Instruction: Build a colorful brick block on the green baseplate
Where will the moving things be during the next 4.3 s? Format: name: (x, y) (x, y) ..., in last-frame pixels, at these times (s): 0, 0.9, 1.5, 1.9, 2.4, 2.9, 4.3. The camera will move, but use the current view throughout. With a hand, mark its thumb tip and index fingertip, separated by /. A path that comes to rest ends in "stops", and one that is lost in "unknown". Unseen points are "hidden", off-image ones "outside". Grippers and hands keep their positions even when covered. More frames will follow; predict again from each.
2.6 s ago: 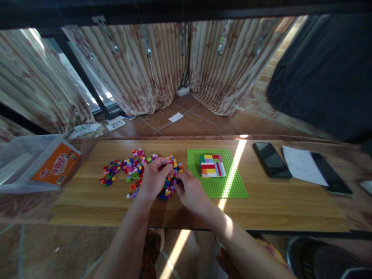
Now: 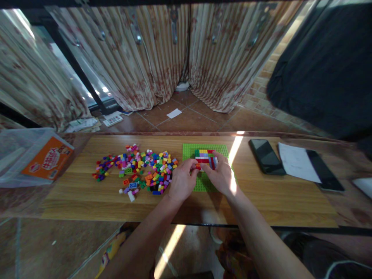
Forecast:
green baseplate with colorful brick block: (207, 167) (207, 167) (208, 169) (213, 178) (218, 183) (214, 179) (214, 180)
red brick: (198, 167) (198, 165) (200, 167) (202, 172) (208, 181) hidden hidden
left hand: (197, 170)/(199, 166) (190, 173)/(197, 160) (192, 175)/(196, 156) (203, 179)/(201, 160) (196, 166)/(197, 157) (199, 163)/(199, 156) (139, 144)/(141, 144)
right hand: (202, 163)/(212, 152) (213, 154)/(220, 150) (216, 153)/(215, 148) (220, 157)/(218, 157) (228, 157)/(231, 170) (222, 160)/(225, 171) (169, 185)/(167, 187)

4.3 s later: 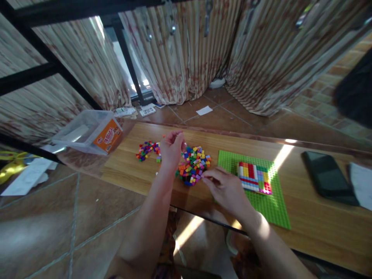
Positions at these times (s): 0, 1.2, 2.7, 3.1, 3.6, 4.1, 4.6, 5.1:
light blue brick: hidden hidden (196, 155) (215, 155) (251, 159) (245, 162) stops
left hand: (183, 133)/(184, 134) (136, 151)/(138, 145) (192, 150)/(196, 147) (216, 156)/(217, 152) (229, 159)/(234, 154) (241, 158)/(245, 154) (242, 160)/(244, 154) (233, 154)/(237, 149)
right hand: (205, 178)/(201, 179) (178, 175)/(173, 170) (200, 156)/(197, 160) (218, 161)/(214, 155) (259, 161)/(254, 160) (250, 162)/(244, 161) (248, 163)/(242, 161) (259, 160)/(254, 157)

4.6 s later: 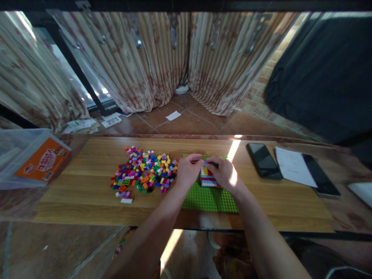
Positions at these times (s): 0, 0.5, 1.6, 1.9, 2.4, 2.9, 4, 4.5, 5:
small dark red brick: hidden hidden hidden hidden hidden (169, 164) (183, 169) (170, 169) hidden
left hand: (202, 162)/(203, 157) (194, 158)/(197, 152) (176, 154)/(179, 150) (146, 154)/(150, 150) (153, 169)/(159, 164) (167, 166)/(172, 165) (186, 173)/(185, 174) (144, 171)/(151, 170) (142, 181)/(148, 179)
right hand: (207, 164)/(202, 163) (213, 160)/(210, 158) (211, 160)/(210, 154) (214, 157)/(211, 154) (208, 157)/(206, 158) (194, 163)/(193, 160) (185, 170)/(186, 170) (169, 169)/(171, 166) (163, 167)/(162, 165)

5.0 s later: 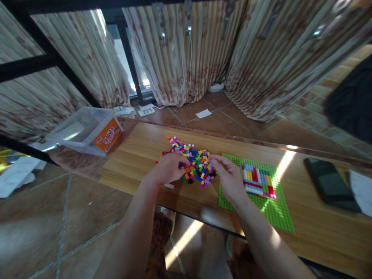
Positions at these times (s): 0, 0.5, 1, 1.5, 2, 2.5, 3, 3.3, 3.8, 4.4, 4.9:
orange brick: hidden (189, 168) (209, 161) (237, 166) (271, 165) (258, 165) (257, 167) (258, 166) (257, 169) stops
left hand: (185, 169)/(190, 168) (187, 170)/(189, 169) (209, 167)/(209, 164) (238, 171)/(240, 166) (243, 162)/(247, 152) (251, 162)/(255, 157) (253, 163)/(254, 158) (253, 164)/(254, 158) (223, 137)/(222, 135) (158, 128)/(159, 129) (149, 134)/(150, 132)
right hand: (212, 160)/(209, 158) (215, 160)/(210, 160) (213, 174)/(209, 161) (239, 172)/(234, 164) (274, 169)/(270, 165) (262, 169)/(256, 165) (261, 169)/(254, 166) (259, 169)/(254, 165) (285, 158)/(278, 157) (213, 171)/(211, 167) (198, 173)/(191, 171)

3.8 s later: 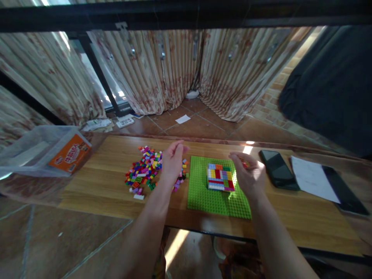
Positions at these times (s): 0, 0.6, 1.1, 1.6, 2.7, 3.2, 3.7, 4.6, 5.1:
long white brick: (139, 197) (139, 197) (139, 197) (138, 199) (172, 176) (207, 160) (228, 164) (229, 166) (226, 167)
left hand: (182, 144)/(184, 142) (117, 143)/(120, 144) (109, 149)/(112, 148) (115, 148)/(117, 147) (173, 169)/(172, 176) (170, 172)/(176, 172) (194, 168)/(198, 164) (220, 173)/(225, 165) (221, 175)/(226, 163)
right hand: (233, 156)/(231, 156) (180, 177)/(179, 172) (165, 181)/(158, 180) (141, 202)/(139, 200) (173, 177)/(172, 177) (212, 163)/(209, 160) (232, 165)/(231, 164) (227, 166)/(226, 167) (230, 168)/(229, 163)

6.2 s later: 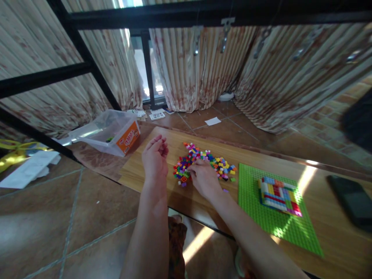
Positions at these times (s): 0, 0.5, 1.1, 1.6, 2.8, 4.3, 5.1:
long white brick: hidden hidden (196, 164) (269, 167) (289, 183) hidden hidden
left hand: (164, 141)/(161, 137) (170, 142)/(168, 138) (171, 142)/(170, 137) (190, 144)/(189, 140) (286, 193)/(289, 184) (275, 192)/(273, 178) (258, 181)/(261, 168)
right hand: (191, 171)/(186, 174) (188, 170)/(186, 171) (197, 165)/(195, 167) (270, 171)/(269, 166) (297, 185)/(291, 184) unknown

